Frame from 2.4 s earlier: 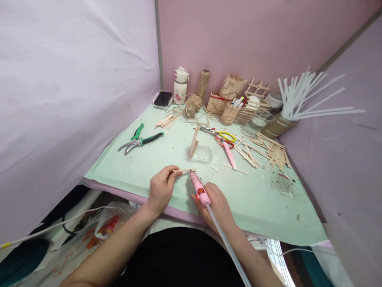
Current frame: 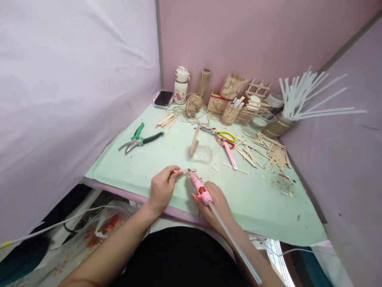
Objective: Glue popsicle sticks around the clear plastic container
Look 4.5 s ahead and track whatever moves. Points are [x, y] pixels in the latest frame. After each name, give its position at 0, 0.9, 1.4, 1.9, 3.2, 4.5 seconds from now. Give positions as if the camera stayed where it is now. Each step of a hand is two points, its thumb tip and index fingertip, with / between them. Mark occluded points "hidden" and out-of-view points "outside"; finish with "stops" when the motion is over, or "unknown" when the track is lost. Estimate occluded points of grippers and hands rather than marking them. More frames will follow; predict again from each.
pink hot glue gun: [200, 189] [202, 189] [199, 191] hidden [210, 185] hidden

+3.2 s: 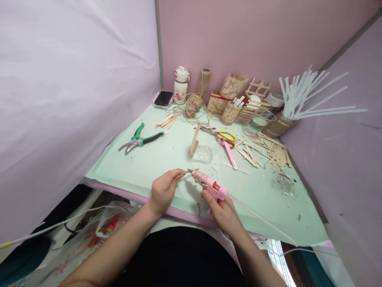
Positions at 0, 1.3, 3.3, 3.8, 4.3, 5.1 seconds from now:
pink hot glue gun: [210, 185] hidden [217, 185] [218, 181] [218, 171] [225, 165]
wooden popsicle stick: [187, 172] [188, 173] [181, 164] [186, 162] stops
left hand: [180, 176]/[184, 172] [180, 177]/[182, 172] [179, 163]/[184, 155] [188, 160]/[187, 159] [188, 159]/[188, 159] [190, 156]/[189, 156]

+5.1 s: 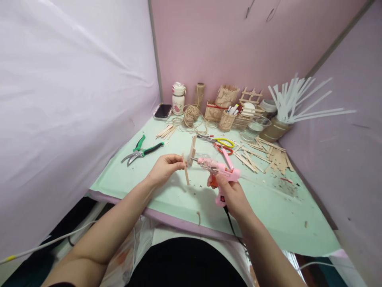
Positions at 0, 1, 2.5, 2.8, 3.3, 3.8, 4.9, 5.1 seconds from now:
pink hot glue gun: [221, 172] [224, 183] [225, 184] stops
wooden popsicle stick: [186, 169] [193, 198] [192, 202] [192, 204] [192, 204] [192, 204] [192, 206] [192, 207]
left hand: [188, 165]/[186, 165] [196, 182]/[196, 185] [197, 184]/[196, 189] [198, 186]/[196, 190] [198, 185]/[196, 190] [198, 184]/[194, 189] [197, 188]/[195, 192] [198, 188]/[195, 193]
right hand: [215, 173]/[209, 184] [224, 179]/[216, 194] [224, 181]/[217, 197] [224, 181]/[217, 197] [223, 182]/[216, 198] stops

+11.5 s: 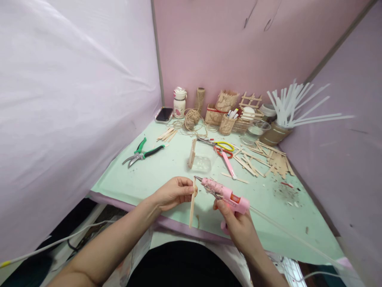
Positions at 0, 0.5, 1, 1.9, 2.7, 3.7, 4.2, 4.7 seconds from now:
pink hot glue gun: [227, 197] [227, 197] [227, 199] [228, 196] [228, 198] [228, 195] [239, 188] [229, 196]
wooden popsicle stick: [192, 203] [194, 202] [192, 201] [186, 206] [186, 205] [187, 207] [197, 216] [200, 221]
left hand: [197, 189]/[195, 191] [197, 187]/[195, 190] [196, 186]/[194, 189] [196, 189]/[189, 195] [196, 188]/[188, 196] [195, 189]/[189, 195] [209, 203]/[203, 207] [214, 209]/[208, 211]
right hand: [218, 198]/[215, 210] [217, 199]/[216, 212] [218, 200]/[215, 213] [223, 198]/[215, 210] [223, 199]/[215, 211] [224, 198]/[216, 210] [220, 193]/[220, 186] [219, 197]/[218, 194]

